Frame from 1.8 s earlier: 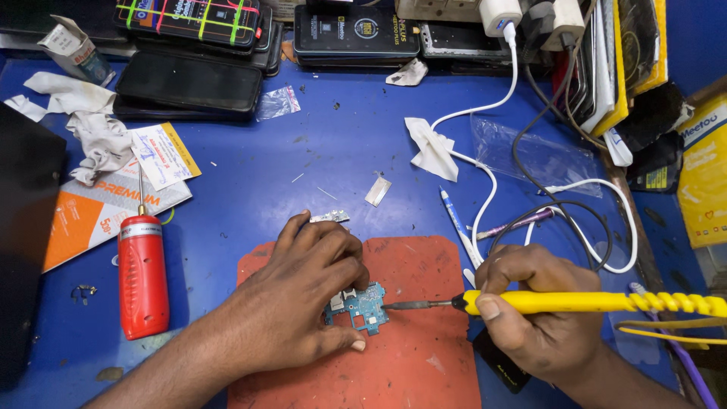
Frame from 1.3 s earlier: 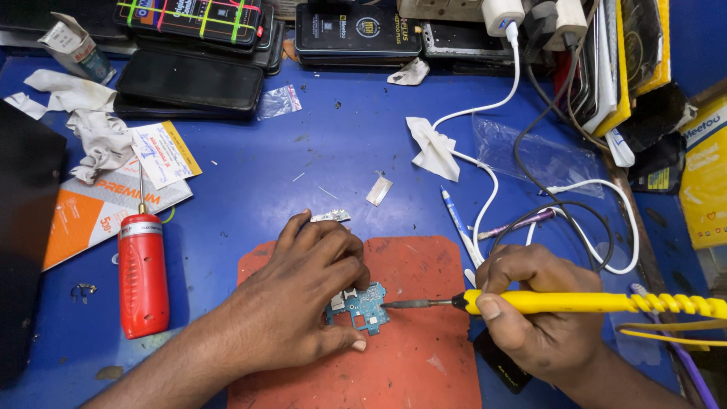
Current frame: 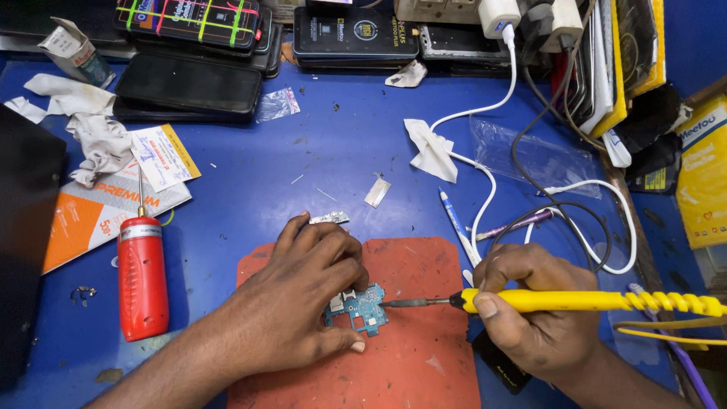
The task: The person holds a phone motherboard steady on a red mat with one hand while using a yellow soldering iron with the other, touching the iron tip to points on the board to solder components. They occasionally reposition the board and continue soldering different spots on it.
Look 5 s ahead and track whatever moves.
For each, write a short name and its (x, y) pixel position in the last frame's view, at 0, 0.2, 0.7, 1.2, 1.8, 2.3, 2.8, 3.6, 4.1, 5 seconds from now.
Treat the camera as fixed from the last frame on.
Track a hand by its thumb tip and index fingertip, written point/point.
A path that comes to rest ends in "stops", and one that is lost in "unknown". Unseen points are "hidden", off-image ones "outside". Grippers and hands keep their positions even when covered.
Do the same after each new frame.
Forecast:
blue-green phone motherboard: (358, 307) (359, 306) (350, 302) (350, 302) (359, 304) (359, 302) (360, 293) stops
left hand: (361, 357)/(358, 296) (365, 354)/(359, 298) (383, 385)/(391, 356) (376, 376)/(385, 345) (356, 344)/(358, 285) (357, 343)/(360, 287) (354, 330)/(357, 277) stops

